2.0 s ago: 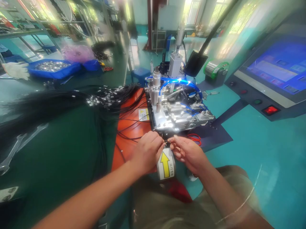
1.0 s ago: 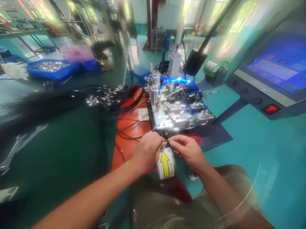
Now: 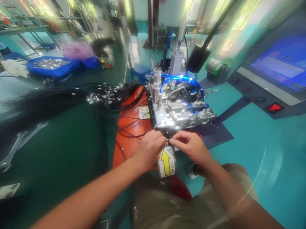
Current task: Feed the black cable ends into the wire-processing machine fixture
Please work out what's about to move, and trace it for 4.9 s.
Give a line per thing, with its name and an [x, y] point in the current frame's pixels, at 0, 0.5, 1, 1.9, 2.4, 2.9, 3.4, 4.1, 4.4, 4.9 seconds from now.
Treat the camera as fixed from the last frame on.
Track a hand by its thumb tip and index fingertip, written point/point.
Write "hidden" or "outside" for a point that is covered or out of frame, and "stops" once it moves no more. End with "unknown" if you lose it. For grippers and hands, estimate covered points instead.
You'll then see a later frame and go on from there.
left hand: [166, 143]/[165, 146] [166, 141]/[165, 145] [167, 144]/[165, 147] [161, 142]/[165, 143] [156, 142]/[162, 142] stops
right hand: [171, 141]/[173, 144] [169, 138]/[170, 140] [173, 141]/[173, 141] [172, 135]/[174, 142] [170, 136]/[171, 142] stops

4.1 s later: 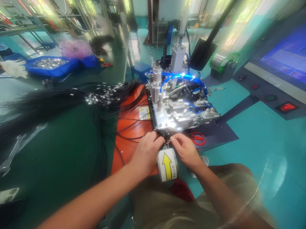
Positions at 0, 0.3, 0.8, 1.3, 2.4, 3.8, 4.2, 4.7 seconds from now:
left hand: [157, 144]/[163, 145] [157, 144]/[163, 145] [157, 147]/[161, 148] stops

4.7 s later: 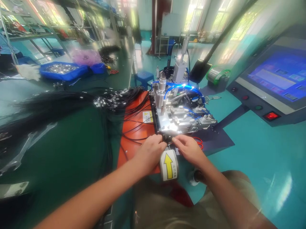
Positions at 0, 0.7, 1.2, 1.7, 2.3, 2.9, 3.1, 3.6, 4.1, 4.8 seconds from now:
black cable: [167, 143] [164, 142] [142, 138] stops
black cable: hidden hidden hidden [128, 157] [168, 151] [174, 148] [175, 149] [173, 146] stops
left hand: [161, 148]/[164, 150] [157, 146]/[157, 150] [150, 137]/[150, 139] [127, 123]/[127, 121] [166, 152]/[170, 153] [170, 150]/[171, 150] [171, 150]/[174, 147] [169, 149]/[172, 149] stops
right hand: [173, 139]/[174, 146] [172, 140]/[173, 147] [186, 147]/[186, 153] outside/[138, 195] [174, 157]/[171, 155] [180, 151]/[179, 151] [180, 151]/[178, 151] [179, 148]/[175, 150] [179, 147]/[175, 148] [179, 146]/[177, 151]

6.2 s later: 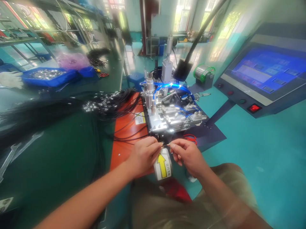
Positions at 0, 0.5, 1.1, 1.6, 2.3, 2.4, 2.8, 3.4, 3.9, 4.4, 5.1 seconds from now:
left hand: [161, 148]/[162, 149] [160, 149]/[163, 148] [160, 148]/[163, 147] [160, 149]/[161, 152] [157, 145]/[158, 148] [156, 145]/[158, 148] [156, 145]/[157, 149] [156, 145]/[157, 149] [154, 146]/[161, 144] stops
right hand: [170, 145]/[171, 150] [170, 147]/[170, 150] [169, 147]/[170, 150] [167, 145]/[168, 148] [170, 142]/[170, 146] [168, 143]/[168, 146] [168, 141]/[169, 147] [168, 140]/[170, 147] [166, 138]/[169, 145] stops

